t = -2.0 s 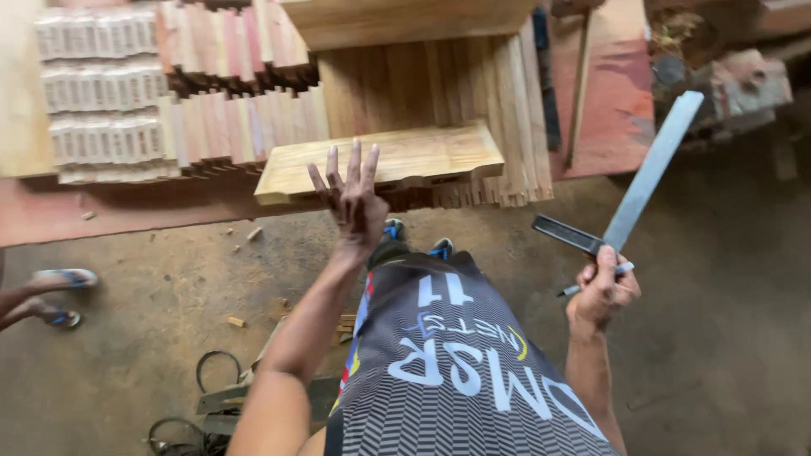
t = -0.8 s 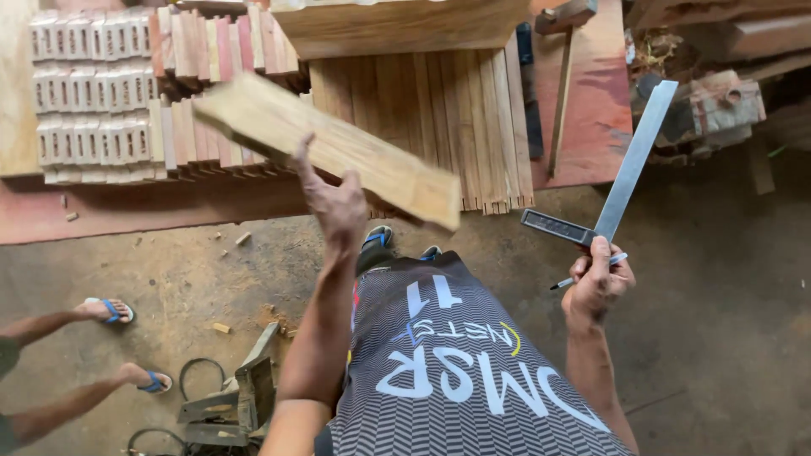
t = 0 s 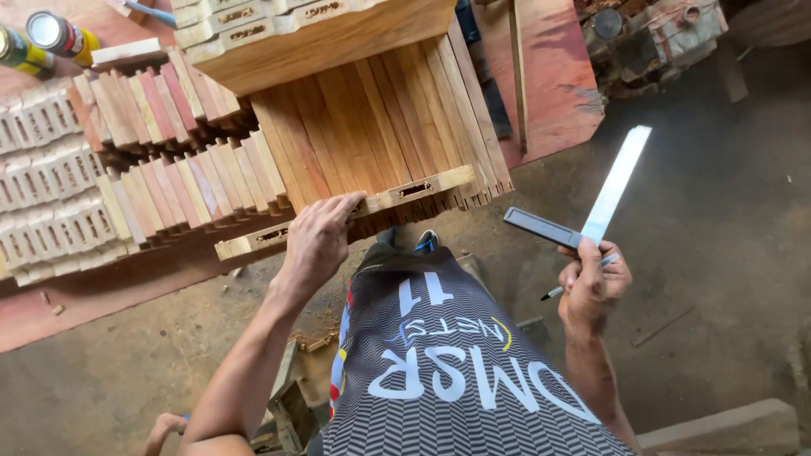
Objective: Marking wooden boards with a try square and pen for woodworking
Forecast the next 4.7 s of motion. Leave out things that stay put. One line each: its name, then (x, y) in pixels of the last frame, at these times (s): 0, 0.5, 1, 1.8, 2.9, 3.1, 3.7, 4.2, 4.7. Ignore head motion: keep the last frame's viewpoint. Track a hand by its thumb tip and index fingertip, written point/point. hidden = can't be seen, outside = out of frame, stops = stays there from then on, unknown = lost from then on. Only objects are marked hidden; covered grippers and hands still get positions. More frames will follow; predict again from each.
steel try square with black handle: (607, 205) (569, 172) (460, 173) (462, 157) (469, 149) stops
light blue pen: (579, 279) (561, 259) (503, 226) (499, 203) (554, 192) (544, 187) (508, 163) (501, 158) (500, 157)
left hand: (345, 223)/(365, 198) (494, 244)/(523, 192) (424, 140)/(420, 139) (432, 139)/(435, 116) (435, 141)/(440, 120) stops
right hand: (585, 241)/(579, 248) (560, 219)/(554, 244) (482, 214)/(481, 213) (482, 194)/(474, 197) (578, 187)/(550, 195) (572, 189)/(545, 195) (512, 168)/(504, 166) (504, 164)/(494, 159) (502, 162)/(491, 159)

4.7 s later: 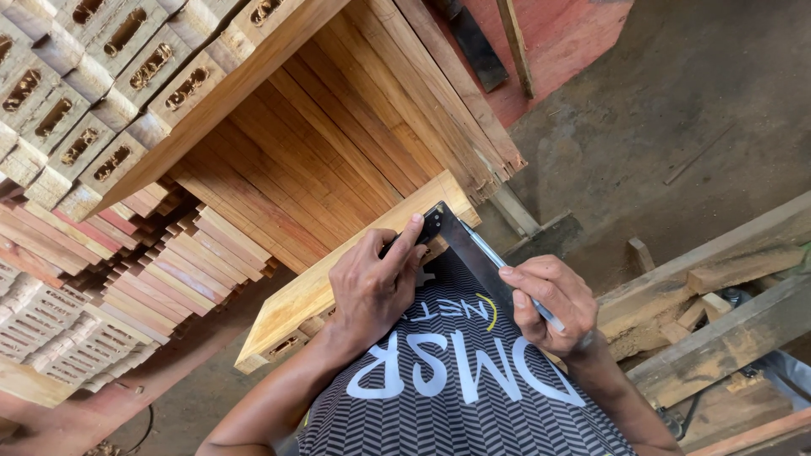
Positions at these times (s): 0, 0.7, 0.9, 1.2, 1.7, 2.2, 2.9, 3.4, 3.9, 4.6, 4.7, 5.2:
wooden board with mortise slots: (357, 272) (357, 272) (357, 272) (357, 272) (357, 272) (348, 274) (351, 251) (352, 239) stops
steel try square with black handle: (468, 250) (467, 251) (467, 253) (468, 255) (542, 274) (674, 251) (606, 247) (540, 221) (423, 188) (425, 182) (426, 181) (426, 174)
light blue pen: (514, 276) (524, 288) (525, 291) (538, 292) (577, 380) (654, 342) (607, 304) (547, 272) (492, 250) (532, 223) (519, 208) (474, 190)
left hand: (419, 246)/(421, 220) (420, 249)/(420, 222) (420, 249)/(421, 222) (420, 249)/(421, 223) (461, 299)/(472, 291) (386, 303)/(368, 288) (366, 256)/(359, 231) (470, 293)/(472, 250) (363, 181)/(373, 176) (382, 169)/(374, 145) stops
right hand: (519, 293)/(503, 275) (530, 303)/(509, 286) (531, 304)/(510, 286) (547, 308)/(527, 287) (546, 364)/(539, 305) (624, 314)/(623, 288) (558, 283)/(568, 273) (493, 250)/(503, 245) (462, 247)/(466, 246) (559, 209)/(520, 210) (535, 201)/(510, 200) (466, 188)/(468, 185)

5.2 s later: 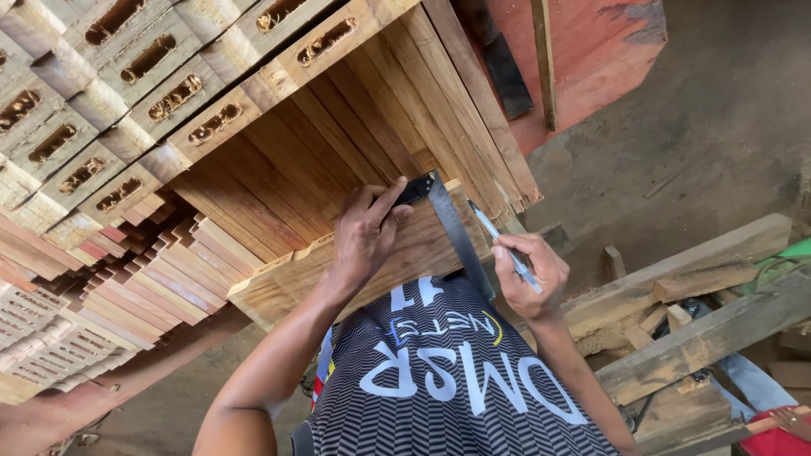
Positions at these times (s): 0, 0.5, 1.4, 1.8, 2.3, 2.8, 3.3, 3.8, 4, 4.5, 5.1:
wooden board with mortise slots: (361, 261) (361, 261) (361, 261) (361, 261) (361, 261) (361, 261) (361, 261) (361, 261) (361, 261) (362, 268) (250, 246)
steel try square with black handle: (454, 220) (452, 218) (454, 218) (453, 218) (453, 226) (453, 241) (272, 343) outside outside (167, 332) (96, 443)
light blue pen: (504, 246) (490, 240) (489, 238) (489, 239) (496, 258) (536, 268) (585, 232) (575, 268) (608, 282) (455, 218) (474, 125)
left hand: (411, 207)/(405, 179) (412, 205)/(406, 178) (412, 204)/(406, 177) (412, 204)/(406, 179) (412, 208)/(405, 183) (412, 223)/(402, 197) (235, 401)/(237, 392) (261, 423)/(282, 423) (266, 398)/(276, 385) (226, 335)/(245, 318) (87, 399)/(133, 384)
right hand: (497, 242)/(499, 240) (478, 238)/(481, 236) (478, 236)/(481, 237) (479, 238)/(483, 239) (486, 257)/(490, 256) (536, 265)/(534, 263) (575, 232)/(581, 225) (568, 266)/(566, 261) (592, 271)/(578, 280) (443, 235)/(468, 227) (439, 155)/(430, 131)

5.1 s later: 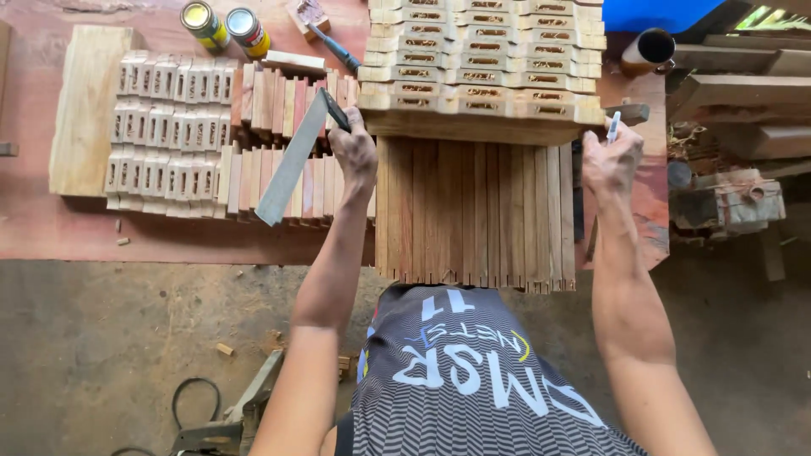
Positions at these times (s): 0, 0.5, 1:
steel try square with black handle: (302, 143) (362, 168) (449, 204)
light blue pen: (613, 127) (639, 173) (629, 270)
left hand: (351, 111)/(367, 128) (345, 147)/(348, 144) (413, 230)/(385, 203)
right hand: (586, 138)/(588, 126) (680, 142)/(653, 148) (668, 242)/(645, 248)

